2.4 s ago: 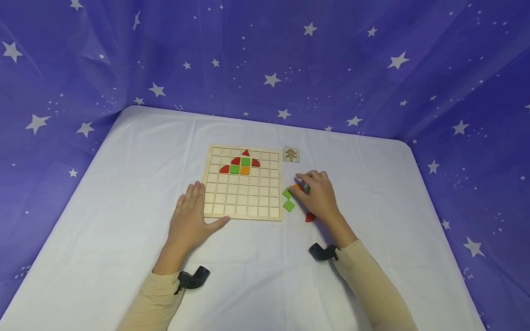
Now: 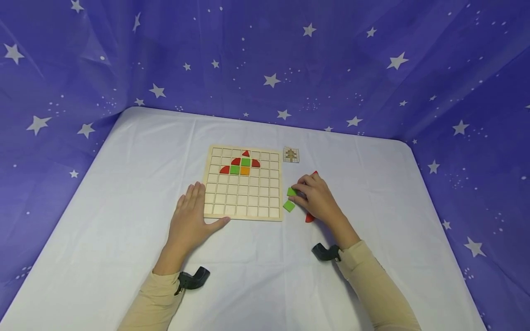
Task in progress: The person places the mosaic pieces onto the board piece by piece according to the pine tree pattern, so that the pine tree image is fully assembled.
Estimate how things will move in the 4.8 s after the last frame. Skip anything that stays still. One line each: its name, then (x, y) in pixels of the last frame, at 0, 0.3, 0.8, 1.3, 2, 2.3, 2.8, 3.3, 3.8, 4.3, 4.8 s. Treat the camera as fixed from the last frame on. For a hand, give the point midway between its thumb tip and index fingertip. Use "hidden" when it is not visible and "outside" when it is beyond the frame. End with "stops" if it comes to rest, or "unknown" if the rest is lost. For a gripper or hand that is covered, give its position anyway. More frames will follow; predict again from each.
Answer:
green square tile: (291, 192) (292, 194) (288, 184) (265, 177) (254, 173) stops
right hand: (289, 195) (290, 196) (286, 185) (263, 178) (251, 175) (250, 175) (251, 174) (251, 174) (260, 173) (295, 175) (312, 179)

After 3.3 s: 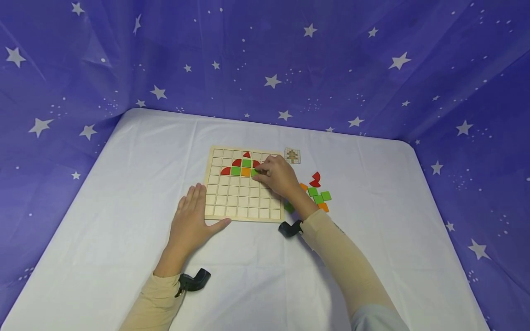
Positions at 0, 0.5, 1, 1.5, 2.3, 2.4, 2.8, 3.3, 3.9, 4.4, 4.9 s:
right hand: (252, 175) (261, 174) (296, 176) (313, 180) (315, 179) (314, 180) (311, 182) stops

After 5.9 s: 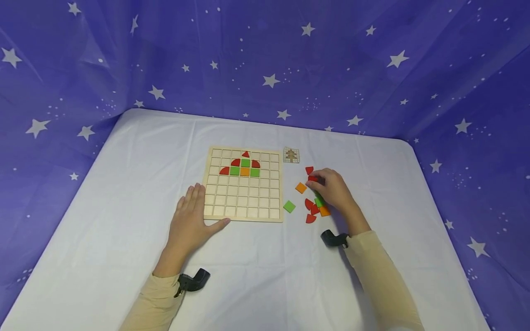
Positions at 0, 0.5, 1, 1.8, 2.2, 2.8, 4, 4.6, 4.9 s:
red quarter-circle tile: (312, 178) (292, 171) (271, 171) (266, 172) stops
right hand: (307, 180) (287, 173) (266, 174) (261, 174) (260, 174) (259, 174) (320, 182) (325, 187) (318, 181)

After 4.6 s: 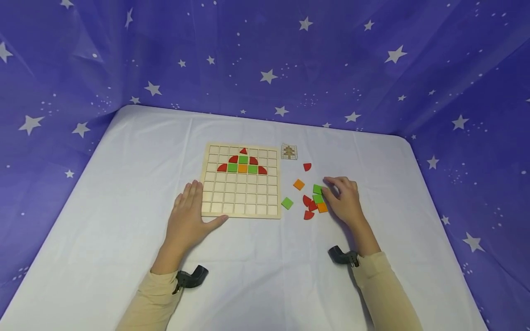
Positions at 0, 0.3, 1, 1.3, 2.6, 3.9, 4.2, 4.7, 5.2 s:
red quarter-circle tile: (307, 166) (307, 166) (305, 167) (302, 170) (301, 172) (298, 173) stops
right hand: (323, 184) (316, 178) (304, 169) (304, 168) (299, 173) (294, 172) stops

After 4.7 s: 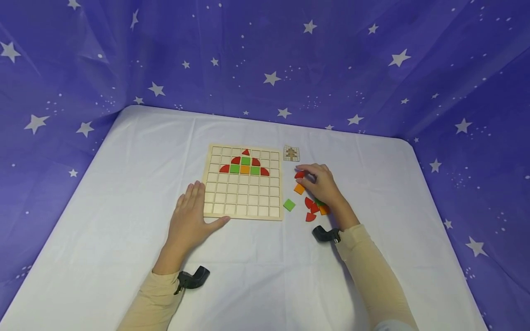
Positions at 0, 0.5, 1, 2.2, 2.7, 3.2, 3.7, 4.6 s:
red quarter-circle tile: (299, 175) (299, 176) (294, 174) (235, 181) stops
right hand: (295, 174) (295, 176) (288, 174) (230, 182) stops

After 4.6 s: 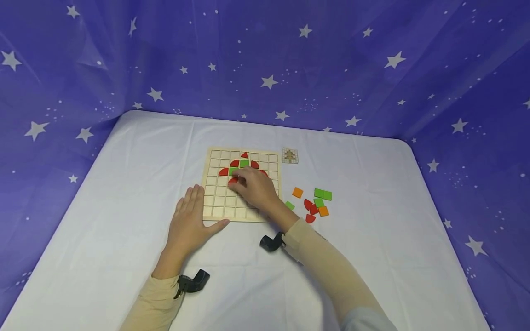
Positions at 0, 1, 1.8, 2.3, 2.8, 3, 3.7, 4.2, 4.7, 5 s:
green square tile: (328, 196) (328, 196) (327, 195) (328, 196) (331, 194) (331, 193) (289, 186) (250, 186) (243, 182) (242, 181)
right hand: (229, 182) (315, 185) (326, 196) (326, 198) (329, 195) (329, 194) (287, 188) (248, 188) (240, 183) (238, 182)

